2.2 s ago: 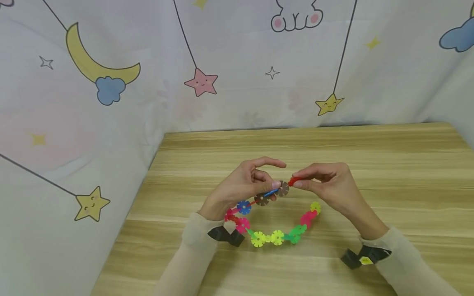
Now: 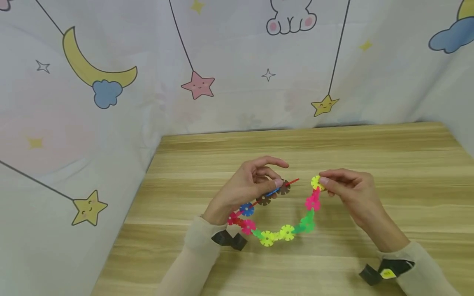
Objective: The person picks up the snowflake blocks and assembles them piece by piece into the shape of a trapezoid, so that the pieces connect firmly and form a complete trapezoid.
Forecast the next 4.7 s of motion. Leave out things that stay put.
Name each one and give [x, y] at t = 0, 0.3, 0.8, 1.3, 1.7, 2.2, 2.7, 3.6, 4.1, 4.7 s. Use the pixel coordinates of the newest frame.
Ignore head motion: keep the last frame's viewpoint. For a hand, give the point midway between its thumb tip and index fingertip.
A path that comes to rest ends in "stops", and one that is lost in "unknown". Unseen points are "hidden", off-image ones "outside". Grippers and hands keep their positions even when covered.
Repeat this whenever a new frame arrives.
colorful snowflake block chain: [277, 212] [279, 213] [279, 216] [278, 216] [281, 211] [281, 210] [286, 209] [292, 207] stops
left hand: [280, 175] [283, 178] [288, 180] [289, 180] [287, 175] [280, 178] [256, 215] [270, 210] [270, 200] [273, 199]
right hand: [314, 178] [314, 175] [309, 174] [305, 175] [308, 169] [306, 175] [311, 174] stops

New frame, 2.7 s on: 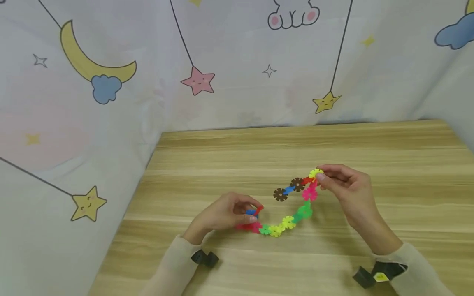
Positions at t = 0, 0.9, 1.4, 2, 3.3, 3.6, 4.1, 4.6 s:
colorful snowflake block chain: [286, 207] [292, 206] [291, 204] [292, 205] [307, 199] [307, 188] [303, 180] [306, 186]
left hand: [256, 213] [270, 208] [270, 198] [273, 197] [283, 194] [282, 188] [281, 183] [287, 192]
right hand: [311, 172] [315, 172] [314, 173] [313, 173] [310, 154] [318, 149] [324, 173] [323, 159]

